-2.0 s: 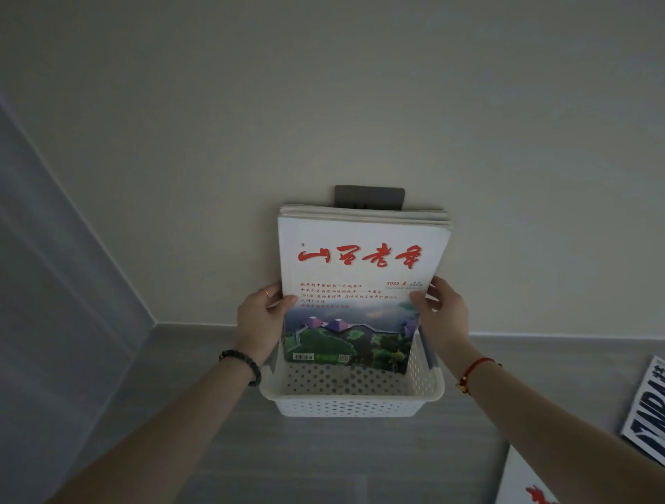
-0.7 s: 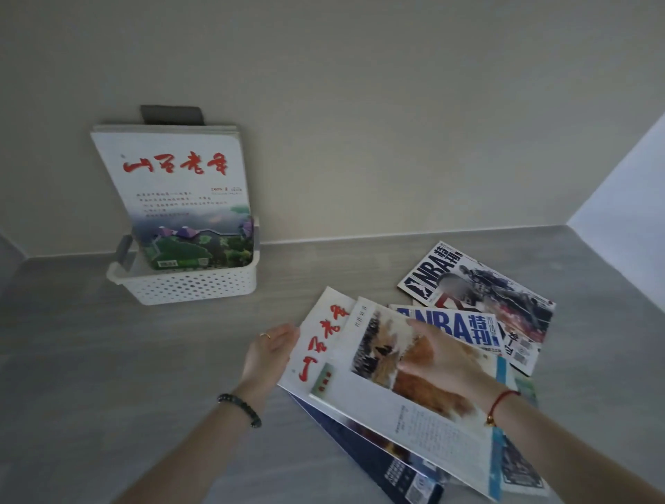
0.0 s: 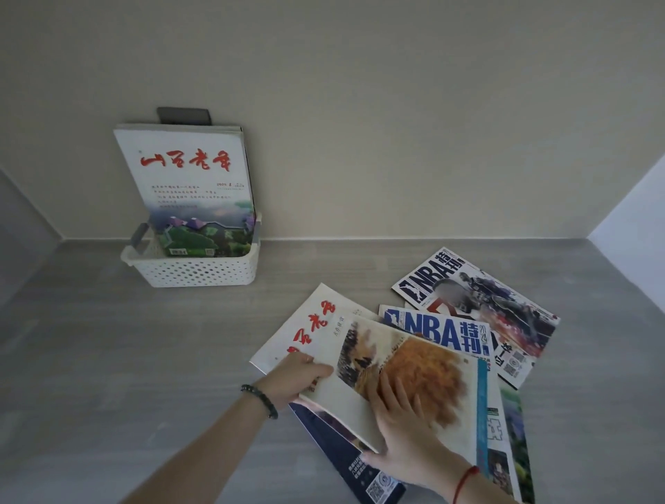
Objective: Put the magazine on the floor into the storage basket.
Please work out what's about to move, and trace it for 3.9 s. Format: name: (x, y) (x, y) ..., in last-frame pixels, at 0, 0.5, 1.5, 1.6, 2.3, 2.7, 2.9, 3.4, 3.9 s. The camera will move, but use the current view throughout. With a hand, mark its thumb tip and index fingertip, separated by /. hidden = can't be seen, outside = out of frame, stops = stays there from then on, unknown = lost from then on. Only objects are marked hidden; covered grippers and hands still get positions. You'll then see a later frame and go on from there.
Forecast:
white magazine with autumn forest cover: (403, 393) (331, 271) (193, 190) (197, 201) (208, 206) (200, 203) (191, 200) stops
white magazine with autumn forest cover: (306, 333) (306, 333) (306, 333) (306, 333) (306, 333) (306, 333) (306, 333) (346, 371) (352, 372)
left hand: (331, 372)/(334, 375) (267, 269)/(278, 276) (140, 192)/(141, 189) (146, 201)/(143, 197) (154, 202)/(158, 191) (141, 205)/(131, 193) (171, 238)/(170, 219) (263, 356)/(251, 345) (312, 386)/(304, 365)
right hand: (355, 452)/(367, 376) (359, 243)/(353, 227) (235, 182)/(235, 180) (237, 190)/(238, 189) (233, 182)/(238, 173) (265, 206)/(282, 183) (310, 251)/(329, 223) (352, 391)/(373, 341) (348, 415)/(362, 372)

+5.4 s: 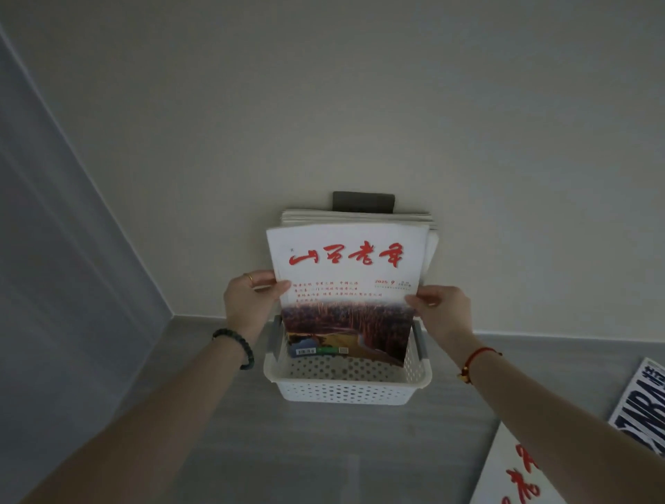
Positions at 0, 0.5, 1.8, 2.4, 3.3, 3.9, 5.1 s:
white magazine with autumn forest cover: (349, 300) (352, 299) (391, 330) (391, 330) hidden hidden hidden
white magazine with purple night scene cover: (514, 473) (514, 473) outside outside (428, 342) (348, 287) (365, 327)
left hand: (289, 280)/(284, 276) (294, 278)/(298, 268) outside outside (325, 337)/(344, 338) (284, 279)/(285, 278) (335, 371)/(321, 352)
right hand: (407, 297)/(407, 296) (398, 282)/(409, 263) outside outside (507, 336)/(493, 323) (411, 281)/(410, 279) (546, 404)/(566, 348)

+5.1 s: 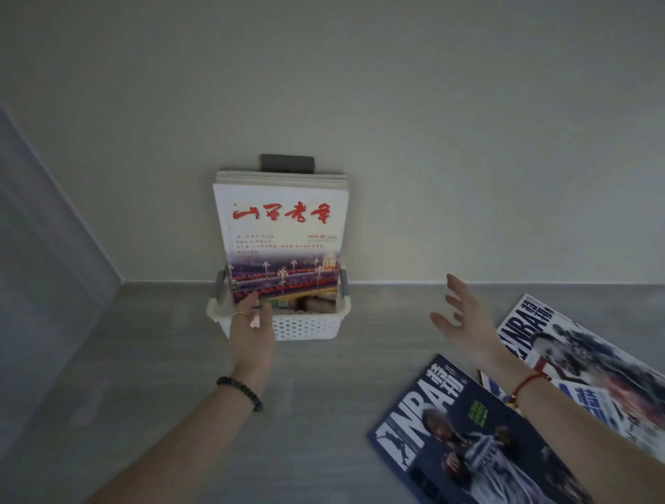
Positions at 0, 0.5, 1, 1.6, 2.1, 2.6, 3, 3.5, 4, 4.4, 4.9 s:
dark blue NBA magazine: (483, 452) (457, 454) (457, 457) (447, 433) (365, 314) (292, 208) (289, 262) (289, 261) (279, 258) stops
white NBA magazine with several players: (582, 405) (582, 405) (582, 405) (582, 405) (582, 405) (582, 405) (582, 405) (582, 405) (582, 405) (582, 405) (587, 495)
left hand: (266, 303)/(256, 292) (394, 467)/(367, 454) outside/(441, 498) (445, 474)/(452, 464) (316, 313)/(325, 299) (225, 210)/(223, 198) (236, 256)/(225, 250) (236, 261)/(240, 255) (301, 312)/(296, 306) (446, 411)/(433, 404) (515, 451)/(524, 467)
right hand: (427, 315)/(445, 275) (506, 466)/(515, 411) (513, 503)/(525, 443) (504, 425)/(505, 397) (435, 311)/(426, 308) (341, 194)/(340, 191) (331, 241)/(336, 238) (328, 252)/(341, 222) (480, 329)/(486, 284) (625, 466)/(632, 416) outside/(646, 479)

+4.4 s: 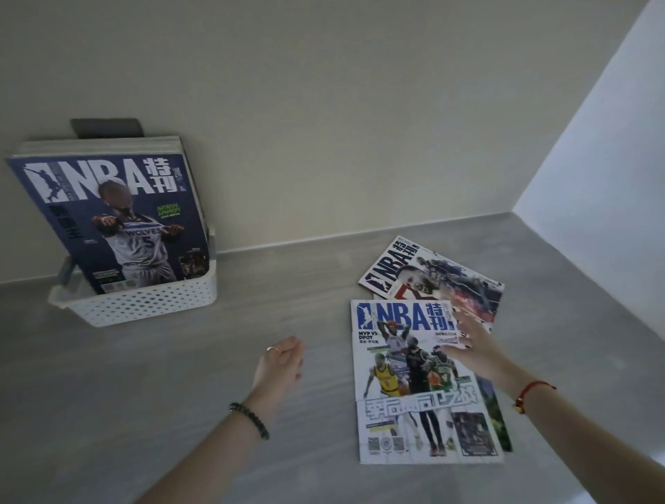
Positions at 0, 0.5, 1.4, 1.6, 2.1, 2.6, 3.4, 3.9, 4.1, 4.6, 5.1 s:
white NBA magazine with several players: (418, 374) (419, 380) (262, 259) (179, 203) (124, 195) (150, 238) (148, 237) (134, 232) stops
NBA magazine with large number 3: (436, 286) (436, 286) (436, 286) (436, 286) (436, 286) (436, 286) (436, 286) (436, 286) (436, 286) (425, 290) (407, 336)
left hand: (300, 341)/(297, 339) (363, 361)/(372, 372) (192, 260)/(199, 260) (90, 211)/(97, 209) (44, 208)/(45, 203) (70, 238)/(58, 236) (86, 247)/(77, 249) (295, 300)/(283, 294) (347, 315)/(335, 309) (405, 324)/(388, 322) (387, 328)/(381, 309)
right hand: (438, 350)/(449, 312) (461, 375)/(466, 359) (319, 246)/(323, 245) (243, 197)/(250, 197) (171, 172)/(170, 168) (190, 216)/(194, 212) (248, 235)/(263, 205) (439, 316)/(449, 289) (452, 345)/(465, 309) (456, 328)/(450, 315) (412, 353)/(402, 341)

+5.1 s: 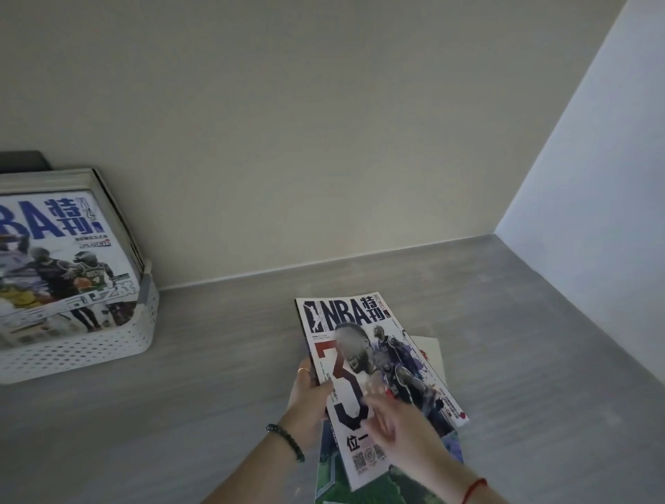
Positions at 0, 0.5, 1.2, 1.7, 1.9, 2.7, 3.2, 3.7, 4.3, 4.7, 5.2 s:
NBA magazine with large number 3: (374, 379) (266, 329) (27, 238) (60, 277) (55, 276) (27, 288) (27, 288) (27, 288) (27, 288) (27, 288) hidden
white magazine with green landscape cover: (405, 478) (405, 478) (405, 478) (405, 478) (405, 478) (405, 478) (379, 426) (338, 381) outside outside outside
left hand: (336, 383)/(332, 358) (163, 346)/(172, 305) outside outside outside (192, 335)/(190, 327) (334, 380)/(339, 386) (310, 358)/(316, 352) outside outside outside
right hand: (358, 419)/(350, 401) (289, 319)/(287, 315) (68, 221)/(58, 226) (102, 249)/(132, 238) (96, 255)/(119, 232) (341, 325)/(356, 297) (434, 412)/(436, 395) (391, 362)/(390, 366) (95, 212)/(99, 208) (96, 253)/(91, 253) (62, 196)/(95, 189)

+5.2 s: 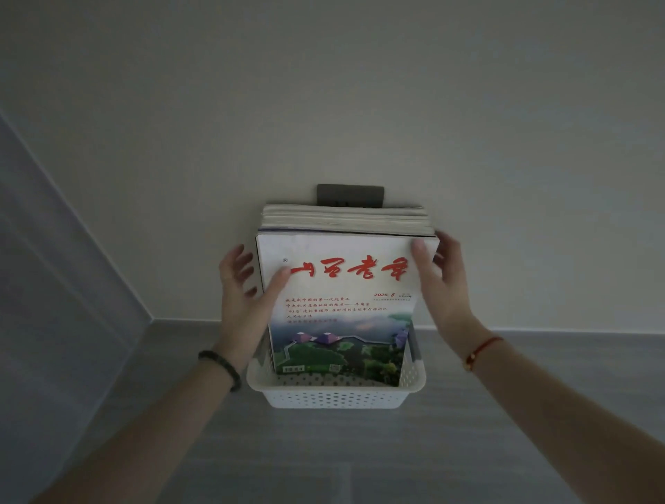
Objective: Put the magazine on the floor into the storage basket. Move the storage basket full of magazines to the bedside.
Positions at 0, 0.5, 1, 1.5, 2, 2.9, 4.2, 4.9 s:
white magazine with green landscape cover: (343, 314) (343, 314) (340, 312) (341, 302) (340, 309) (292, 455) outside outside
white perforated storage basket: (337, 388) (337, 388) (337, 388) (337, 388) (337, 388) outside outside hidden
left hand: (292, 271)/(251, 245) (278, 220)/(280, 222) (256, 214)/(264, 236) (272, 211)/(279, 194) (260, 289)/(241, 282) outside outside unknown
right hand: (407, 241)/(422, 232) (409, 206)/(404, 224) (385, 235)/(397, 233) (409, 203)/(401, 214) (396, 273)/(414, 247) (335, 388)/(339, 368) outside outside

